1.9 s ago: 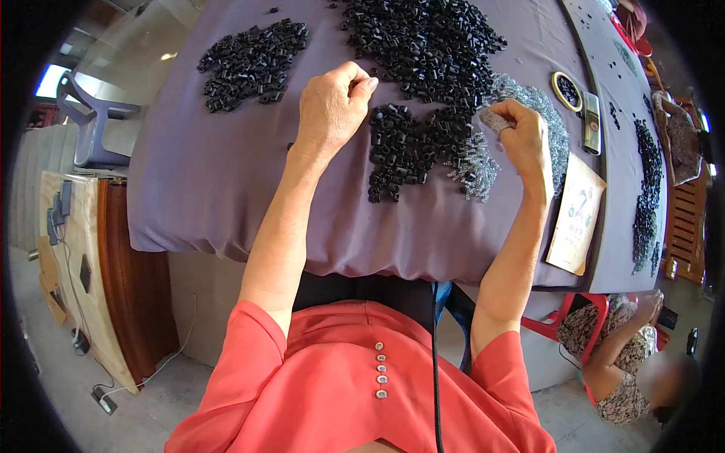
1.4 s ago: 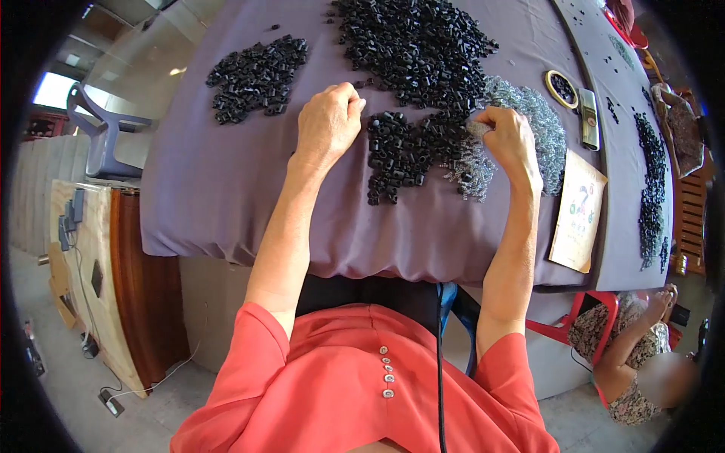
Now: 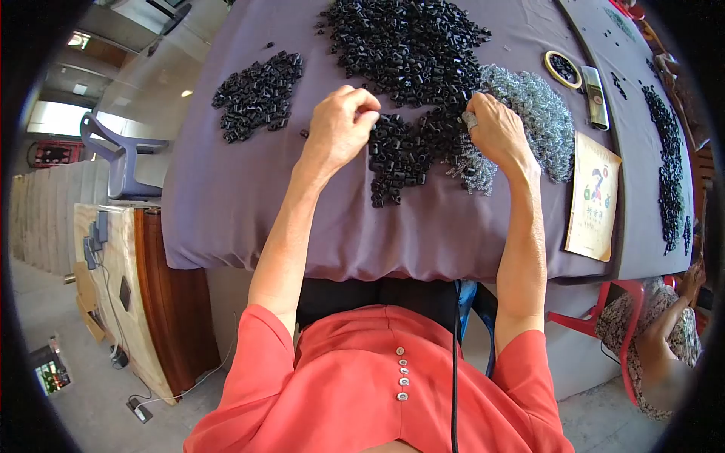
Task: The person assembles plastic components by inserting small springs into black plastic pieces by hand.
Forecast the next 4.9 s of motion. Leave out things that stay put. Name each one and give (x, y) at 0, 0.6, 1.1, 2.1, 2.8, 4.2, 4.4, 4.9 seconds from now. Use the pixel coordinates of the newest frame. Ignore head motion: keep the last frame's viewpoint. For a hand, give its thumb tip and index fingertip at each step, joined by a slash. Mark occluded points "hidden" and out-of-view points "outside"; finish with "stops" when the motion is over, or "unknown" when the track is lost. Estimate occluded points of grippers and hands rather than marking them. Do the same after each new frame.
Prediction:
small black plastic housing: hidden (386, 112) (399, 105) (404, 108) (367, 86) (372, 88) stops
small metal spring: hidden (462, 91) (402, 104) (405, 109) hidden hidden hidden hidden
left hand: (367, 113)/(369, 105) (386, 114)/(386, 106) (392, 110)/(398, 99) (399, 115)/(401, 105) (363, 87)/(369, 82) (366, 89)/(370, 84) stops
right hand: (480, 120)/(476, 110) (475, 103)/(471, 91) (426, 117)/(411, 100) (418, 120)/(411, 105) (436, 106)/(427, 93) (442, 128)/(430, 116) (444, 133)/(431, 120) (437, 137)/(423, 124)

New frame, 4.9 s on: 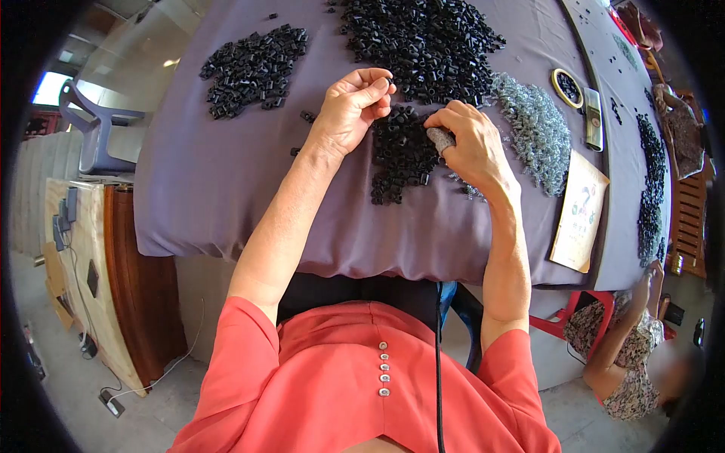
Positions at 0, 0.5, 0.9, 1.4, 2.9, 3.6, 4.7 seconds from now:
small black plastic housing: (390, 80) (390, 80) (389, 80) (385, 76) (386, 78) (386, 78) (421, 107)
small black plastic insert: hidden hidden hidden hidden hidden (406, 145) (426, 107)
left hand: (384, 80)/(389, 75) (383, 80)/(388, 74) (382, 79)/(388, 75) (377, 75)/(384, 72) (378, 77)/(385, 74) (379, 76)/(386, 74) (413, 105)/(418, 100)
right hand: (447, 139)/(434, 124) (430, 134)/(422, 120) (433, 134)/(421, 120) (429, 140)/(419, 129) (413, 168)/(408, 157) (414, 156)/(414, 142) (430, 107)/(432, 109)

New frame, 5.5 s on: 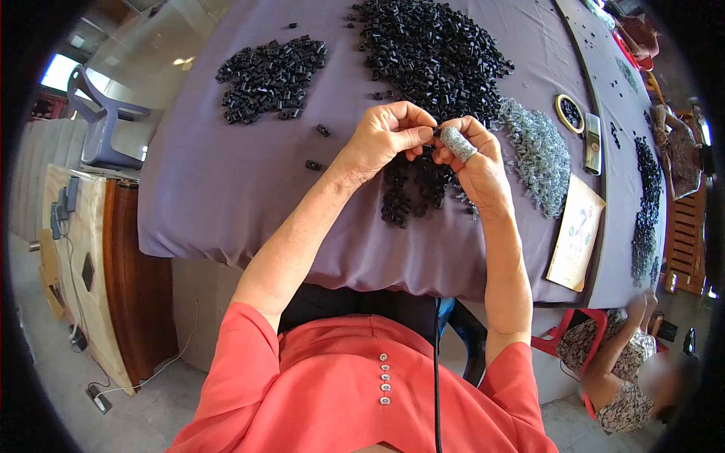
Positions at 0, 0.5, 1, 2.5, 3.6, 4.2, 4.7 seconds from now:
small black plastic housing: (436, 133) (438, 136) (438, 139) (438, 150) (432, 132) (433, 138) (435, 144)
left hand: (432, 132)/(434, 127) (434, 131)/(436, 131) (435, 134)/(436, 135) (437, 153)/(435, 149) (427, 128)/(429, 128) (431, 136)/(430, 133) (434, 141)/(433, 140)
right hand: (447, 132)/(443, 131) (451, 140)/(451, 136) (447, 143)/(450, 141) (437, 153)/(452, 156) (445, 139)/(437, 126) (441, 135)/(436, 138) (439, 140)/(439, 148)

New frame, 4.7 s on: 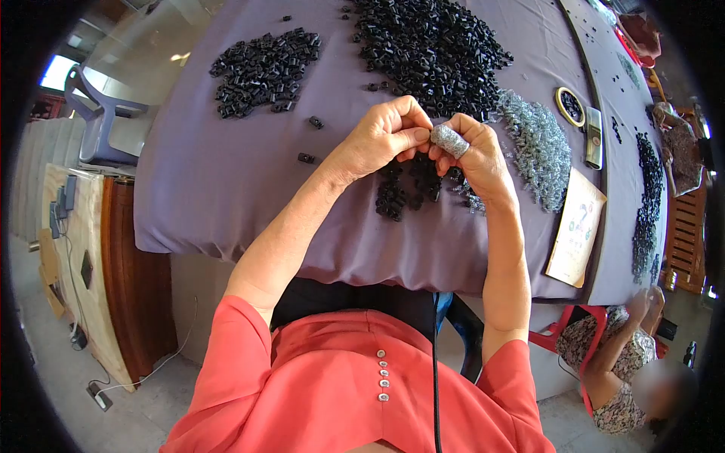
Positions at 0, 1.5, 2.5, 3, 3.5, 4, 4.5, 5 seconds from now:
small black plastic housing: (431, 135) (437, 140) (428, 128) (424, 121) (393, 91) (398, 90) (310, 113) hidden
left hand: (429, 132)/(428, 130) (435, 141)/(433, 139) (430, 130)/(431, 124) (419, 122)/(421, 117) (393, 94)/(386, 98) (394, 90)/(383, 93) (308, 114)/(304, 115) (316, 163)/(313, 160)
right hand: (435, 131)/(434, 139) (434, 141)/(444, 150) (425, 146)/(423, 132) (427, 143)/(433, 124) (519, 146)/(510, 136) (513, 144)/(507, 136) (501, 128)/(497, 119) (503, 126)/(501, 116)

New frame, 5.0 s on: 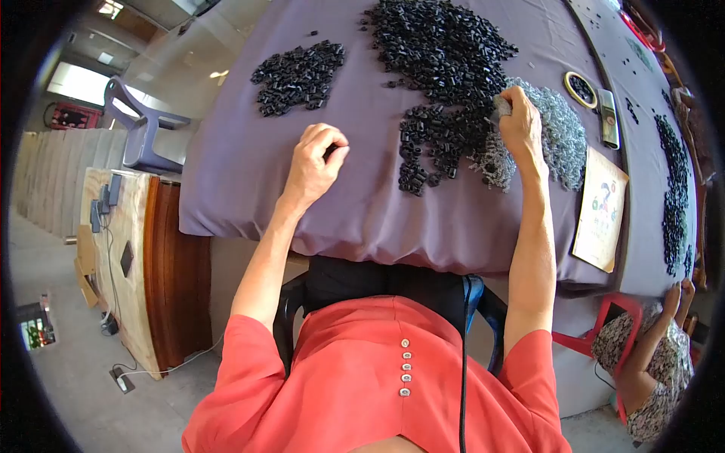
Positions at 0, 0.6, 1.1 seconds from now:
left hand: (344, 147)/(341, 143) (381, 155)/(380, 152) (424, 151)/(424, 143)

